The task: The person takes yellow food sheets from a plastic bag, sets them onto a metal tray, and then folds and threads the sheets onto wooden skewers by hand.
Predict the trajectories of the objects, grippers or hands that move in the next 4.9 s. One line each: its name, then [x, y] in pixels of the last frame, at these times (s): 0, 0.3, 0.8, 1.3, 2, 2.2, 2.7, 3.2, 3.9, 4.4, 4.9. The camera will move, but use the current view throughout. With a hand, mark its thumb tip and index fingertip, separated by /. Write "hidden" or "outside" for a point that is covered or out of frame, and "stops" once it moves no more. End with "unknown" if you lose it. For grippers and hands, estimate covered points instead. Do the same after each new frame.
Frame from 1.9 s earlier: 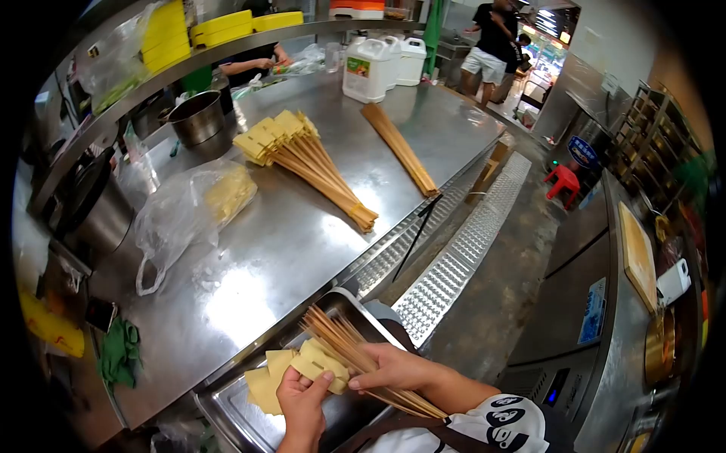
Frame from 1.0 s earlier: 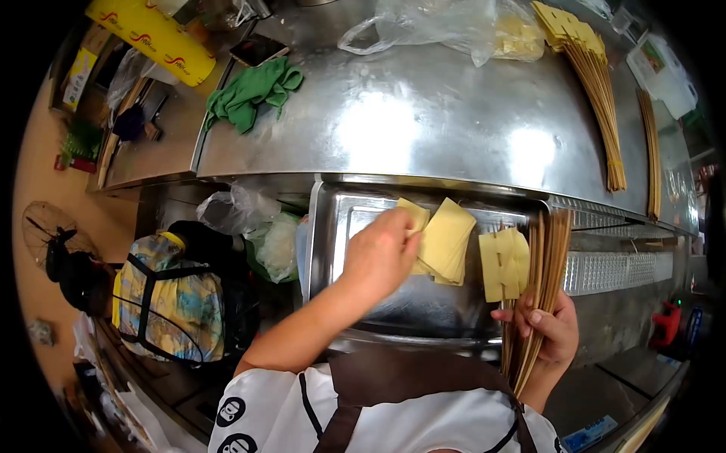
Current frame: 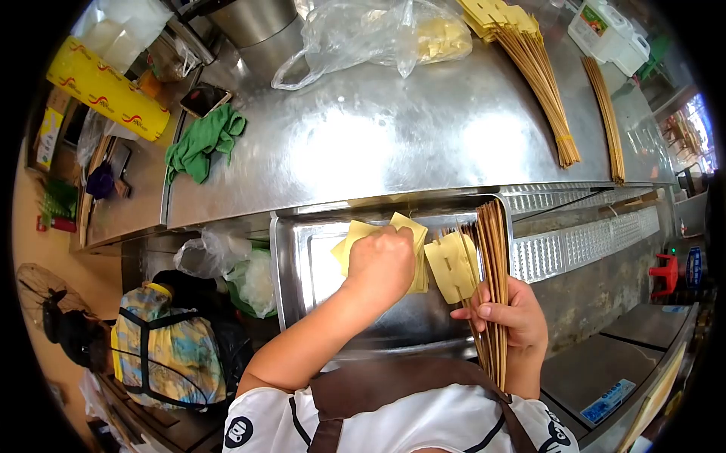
bundle of wooden skewers: [492, 289] [493, 290] [487, 291] [487, 292] [485, 294] [479, 297] [480, 297] [482, 296] [483, 296] [484, 295] [490, 294]
yellow food sheet: [408, 236] [401, 240] [407, 237] [400, 245] [385, 227] [405, 233] [420, 232] [432, 243] [438, 236] [445, 253] [458, 271]
left hand: [405, 247]/[399, 248] [399, 238]/[396, 236] [398, 256]/[399, 253] [385, 242]/[386, 239] [382, 226]/[365, 205] [395, 227]/[385, 216] [406, 230]/[394, 199] [425, 243]/[423, 213] [426, 248]/[430, 229] [435, 256]/[428, 222] [460, 297]/[432, 236]
right hand: [481, 307]/[485, 298] [479, 311]/[485, 299] [471, 311]/[476, 298] [472, 309]/[477, 298] [469, 316]/[477, 301] [461, 319]/[470, 304] unknown

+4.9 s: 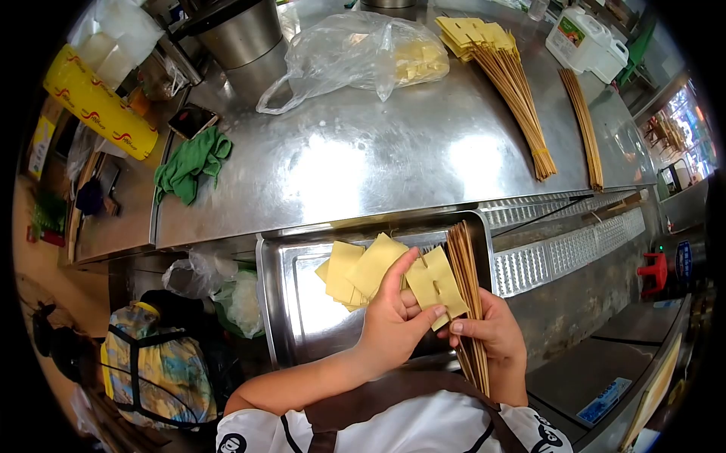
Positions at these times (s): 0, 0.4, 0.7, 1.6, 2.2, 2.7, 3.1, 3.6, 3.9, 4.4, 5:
yellow food sheet: [379, 264] [379, 264] [379, 264] [383, 259] [413, 242] [423, 256] [426, 265] [421, 249] [435, 257] [434, 257] [448, 277]
left hand: [440, 310]/[410, 253] [443, 297]/[422, 246] [446, 286]/[429, 245] [373, 265]/[368, 260] [402, 239]/[404, 222] [414, 265]/[407, 239] [415, 254]/[416, 235] [410, 246]/[407, 229] [416, 263]/[415, 251] [417, 257]/[414, 243] [444, 307]/[424, 258]
right hand: [452, 324]/[448, 298] [451, 323]/[449, 293] [470, 316]/[468, 291] [469, 323]/[466, 310] [453, 333]/[463, 318] [453, 331]/[462, 317] [451, 330]/[461, 316] [451, 327]/[461, 314] [452, 327]/[460, 313] [452, 326]/[459, 313] [456, 323]/[455, 298]

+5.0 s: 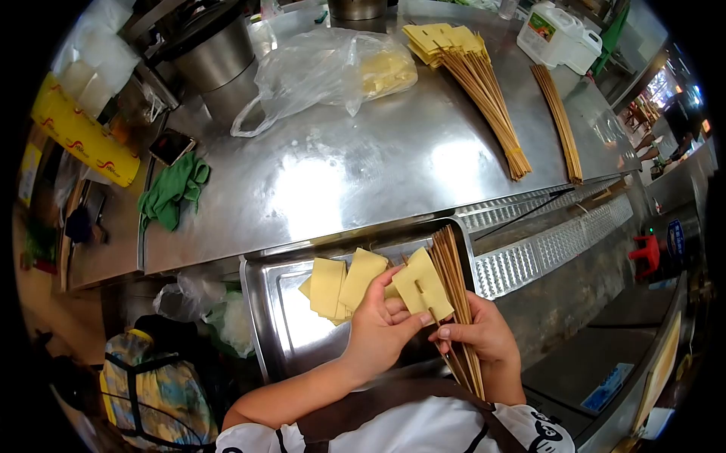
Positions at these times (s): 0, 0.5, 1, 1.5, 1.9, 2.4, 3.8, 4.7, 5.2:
yellow food sheet: [364, 279] [364, 279] [364, 279] [364, 268] [367, 268] [364, 271] [392, 272] [395, 273] [401, 280]
left hand: [425, 315]/[402, 269] [427, 295]/[407, 266] [393, 286]/[372, 262] [376, 289]/[362, 282] [373, 286]/[364, 283] [361, 280]/[357, 281] [389, 269]/[386, 247] [389, 276]/[385, 262] [389, 274]/[388, 262]
right hand: [440, 330]/[437, 305] [438, 326]/[439, 296] [460, 325]/[451, 314] [446, 328]/[451, 313] [442, 328]/[448, 314] [440, 332]/[445, 315] [432, 337]/[439, 317] stops

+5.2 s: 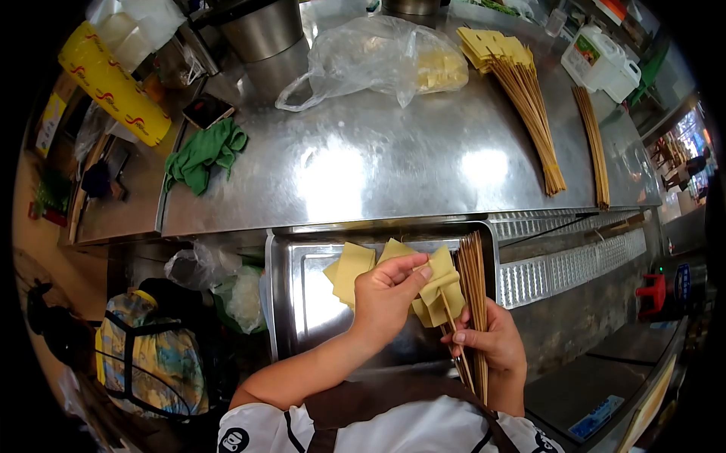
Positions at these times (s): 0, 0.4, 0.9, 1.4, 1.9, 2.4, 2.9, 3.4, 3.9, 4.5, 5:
yellow food sheet: [438, 275] [444, 283] [448, 293] [451, 287] [452, 287] [451, 289] hidden hidden hidden hidden hidden
yellow food sheet: [394, 251] [394, 251] [394, 251] [394, 251] [402, 258] [399, 248] [420, 239] [425, 244] [438, 267] [438, 257] [441, 259]
left hand: [424, 268]/[424, 256] [446, 307]/[426, 263] [453, 303]/[449, 276] [436, 290]/[421, 265] [399, 278]/[391, 271] [379, 251]/[381, 245] [408, 244]/[412, 230] [413, 259]/[416, 237] [425, 266]/[424, 241] [421, 258]/[420, 241] [421, 265]/[420, 247]
right hand: [455, 334]/[465, 316] [459, 334]/[465, 312] [462, 332]/[463, 302] [484, 325]/[476, 310] [474, 328]/[478, 315] [462, 335]/[470, 317] [454, 334]/[464, 318] stops

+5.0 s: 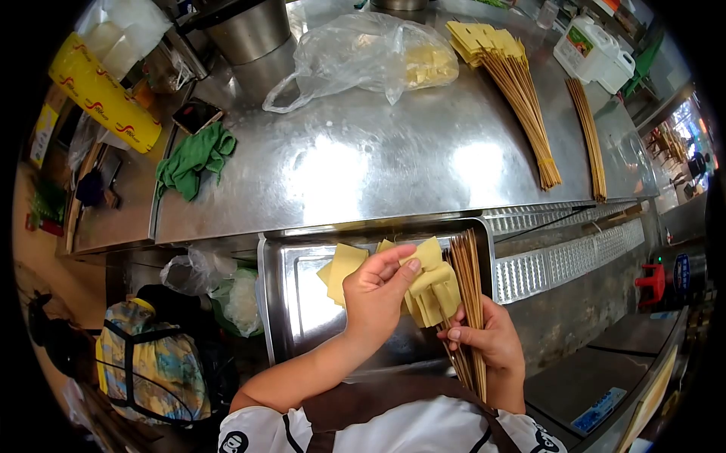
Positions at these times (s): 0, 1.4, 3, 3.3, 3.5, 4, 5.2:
yellow food sheet: [429, 264] [444, 287] stops
left hand: [414, 265]/[412, 247] [428, 283]/[411, 259] [348, 278]/[332, 264] [346, 278]/[330, 263] [342, 274]/[326, 261] [340, 273]/[328, 264] [351, 275]/[345, 276]
right hand: [450, 331]/[460, 314] [480, 322]/[471, 312] [460, 326]/[468, 313] stops

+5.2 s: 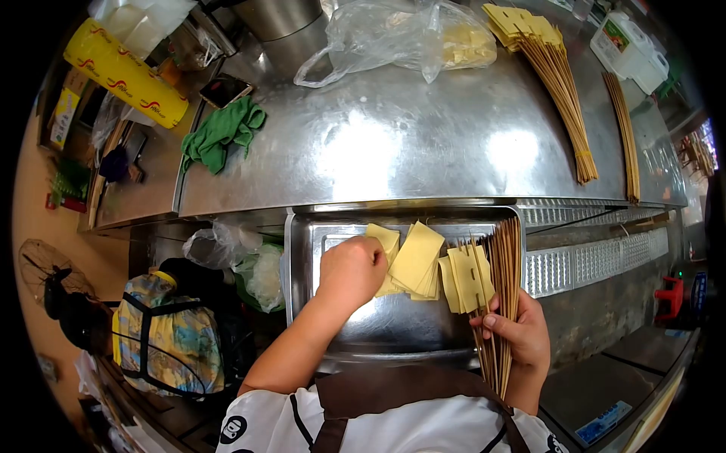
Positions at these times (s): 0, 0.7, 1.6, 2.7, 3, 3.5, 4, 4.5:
yellow food sheet: [382, 245] [418, 238] [459, 233] [456, 244] [461, 252] [460, 255] [467, 269] [474, 282]
left hand: [379, 256]/[372, 256] [391, 228]/[408, 218] [450, 250]/[446, 223] [444, 242]/[445, 221] [448, 253]/[450, 234] [449, 256]/[448, 231] [467, 296]/[450, 250] [478, 299]/[476, 271]
right hand: [486, 319]/[494, 305] [481, 326]/[493, 311] [481, 327]/[492, 311] [476, 325]/[486, 310] [476, 324]/[486, 311] [476, 323]/[487, 310] [480, 323]/[489, 308] [479, 320]/[486, 289]

